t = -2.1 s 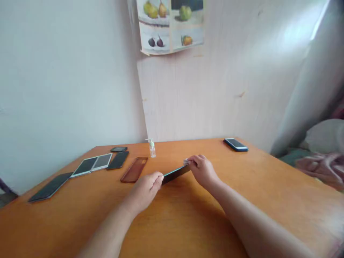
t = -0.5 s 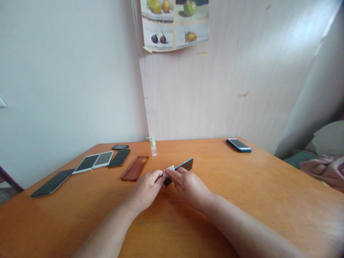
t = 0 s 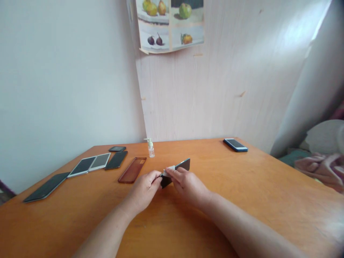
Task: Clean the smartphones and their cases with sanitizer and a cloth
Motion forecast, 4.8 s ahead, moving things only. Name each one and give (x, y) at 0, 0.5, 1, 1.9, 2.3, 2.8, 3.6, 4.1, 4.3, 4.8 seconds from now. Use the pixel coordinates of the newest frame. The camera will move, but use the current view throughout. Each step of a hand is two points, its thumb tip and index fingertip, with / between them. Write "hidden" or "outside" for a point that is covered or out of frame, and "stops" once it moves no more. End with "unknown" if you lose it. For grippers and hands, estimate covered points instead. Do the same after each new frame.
teal smartphone: (176, 173) (175, 173) (176, 173) (174, 174) (174, 175) (174, 175) (179, 182) (179, 184) stops
small white wipe cloth: (169, 171) (172, 168) (165, 175) (189, 162) (185, 163) (188, 162) (196, 180) (200, 184) (198, 165) (189, 175)
left hand: (162, 179)/(165, 181) (162, 179)/(164, 181) (162, 179)/(164, 182) (161, 179)/(164, 180) (161, 179)/(163, 180) (161, 179)/(163, 180) (163, 197)/(166, 190) (162, 200)/(166, 189) (162, 201)/(166, 189) (168, 205)/(167, 189)
right hand: (174, 178)/(166, 170) (177, 176)/(168, 168) (174, 181)/(164, 171) (190, 167)/(185, 158) (188, 167)/(182, 161) (191, 167)/(184, 164) (189, 168)/(191, 172) (195, 172)/(193, 174) (198, 167)/(193, 165) (188, 166)/(187, 165)

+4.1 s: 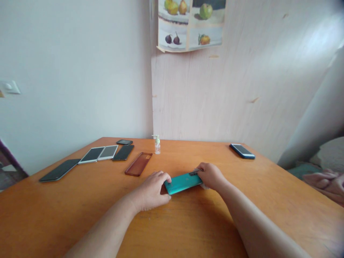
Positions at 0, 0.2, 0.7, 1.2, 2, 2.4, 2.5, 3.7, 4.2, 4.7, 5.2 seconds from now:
teal smartphone: (183, 183) (185, 183) (183, 184) (181, 185) (180, 184) (179, 184) (179, 185) (180, 185) (179, 185) (177, 182) (176, 180)
small white wipe cloth: (203, 185) (203, 166) (194, 175) (192, 182) (194, 176) (175, 186) (187, 177) (189, 172) (189, 175) (187, 175) (190, 174)
left hand: (166, 196)/(171, 185) (166, 196)/(171, 186) (172, 201)/(172, 185) (175, 200)/(172, 183) (175, 200)/(170, 183) (174, 199)/(169, 182) (174, 200)/(170, 180) (174, 200)/(169, 174) (174, 199)/(170, 176) (171, 194)/(167, 181) (169, 194)/(166, 182)
right hand: (200, 173)/(197, 174) (203, 168)/(198, 166) (194, 166)/(193, 165) (196, 175)/(194, 179) (196, 172)/(196, 174) (180, 185)/(176, 187) (188, 176)/(186, 177) (189, 178)/(189, 171) (188, 182)/(187, 172) (187, 183)/(186, 173) (190, 181)/(190, 172)

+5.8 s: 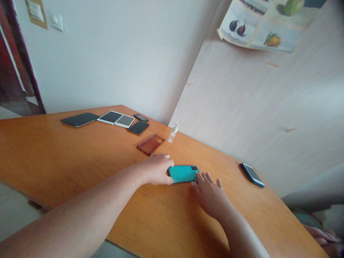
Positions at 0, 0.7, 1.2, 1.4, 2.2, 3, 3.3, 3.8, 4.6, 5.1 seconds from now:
teal smartphone: (184, 174) (186, 172) (183, 173) (182, 173) (189, 172) (195, 174) (192, 174) (192, 174) (195, 173) (195, 174)
small white wipe cloth: (197, 177) (176, 179) (194, 171) (194, 170) (204, 167) (183, 168) hidden hidden hidden hidden
left hand: (173, 181)/(174, 171) (173, 180)/(174, 171) (176, 182)/(171, 168) (173, 182)/(169, 168) (174, 172)/(178, 164) (180, 172)/(182, 161) stops
right hand: (194, 184)/(196, 174) (180, 189)/(175, 175) (194, 177)/(193, 169) (194, 177)/(192, 168) (206, 168)/(199, 164) (190, 175)/(181, 165) (198, 172)/(190, 165) (207, 169)/(199, 165) (187, 176)/(179, 166) (191, 173)/(183, 165)

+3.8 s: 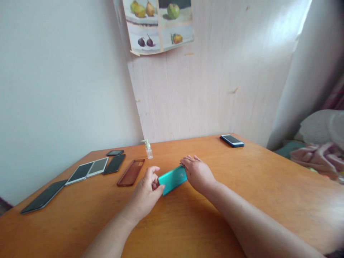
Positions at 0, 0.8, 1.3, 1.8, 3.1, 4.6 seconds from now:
small white wipe cloth: hidden hidden hidden hidden (165, 181) (167, 173)
left hand: (163, 185)/(160, 172) (163, 185)/(161, 173) (163, 186)/(162, 173) (163, 187)/(164, 178) stops
right hand: (186, 167)/(180, 166) (169, 185)/(159, 180) (171, 181)/(162, 178) (180, 170)/(175, 168) (172, 181)/(166, 181) (172, 185)/(165, 178)

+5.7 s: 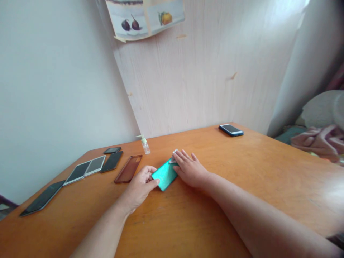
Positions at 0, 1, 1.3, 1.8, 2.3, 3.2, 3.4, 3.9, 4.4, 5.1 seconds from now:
small white wipe cloth: (174, 157) (177, 162) (159, 180) (157, 179) (159, 175) (173, 172) (159, 192) (157, 188) (158, 183) (172, 160)
left hand: (161, 180)/(159, 174) (161, 179)/(158, 172) (159, 178)/(158, 173) (158, 180)/(160, 173) (158, 181)/(160, 174) (156, 179)/(157, 172) (155, 177)/(155, 171) (156, 178)/(156, 173) stops
right hand: (174, 168)/(173, 155) (175, 174)/(175, 160) (163, 194)/(157, 175) (163, 189)/(155, 175) (164, 183)/(157, 171) (173, 180)/(174, 164) (160, 202)/(158, 182) (161, 201)/(155, 181) (161, 195)/(155, 176) (172, 173)/(169, 160)

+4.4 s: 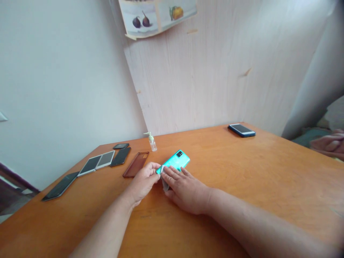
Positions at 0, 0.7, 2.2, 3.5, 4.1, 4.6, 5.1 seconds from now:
teal smartphone: (174, 165) (172, 170) (171, 166) (182, 170) (181, 172) (178, 175) (176, 176)
small white wipe cloth: (164, 179) (178, 158) (181, 164) (192, 159) (194, 162) (177, 172) (179, 167)
left hand: (162, 175)/(163, 170) (164, 177)/(164, 171) (161, 174)/(162, 168) (165, 186)/(170, 183) (170, 186)/(167, 170) (174, 189)/(167, 169) (176, 189)/(168, 167)
right hand: (167, 191)/(162, 173) (178, 171)/(175, 158) (181, 172)/(179, 166) (193, 157)/(191, 157) (195, 160)/(195, 159) (184, 172)/(177, 172) (181, 174)/(179, 165)

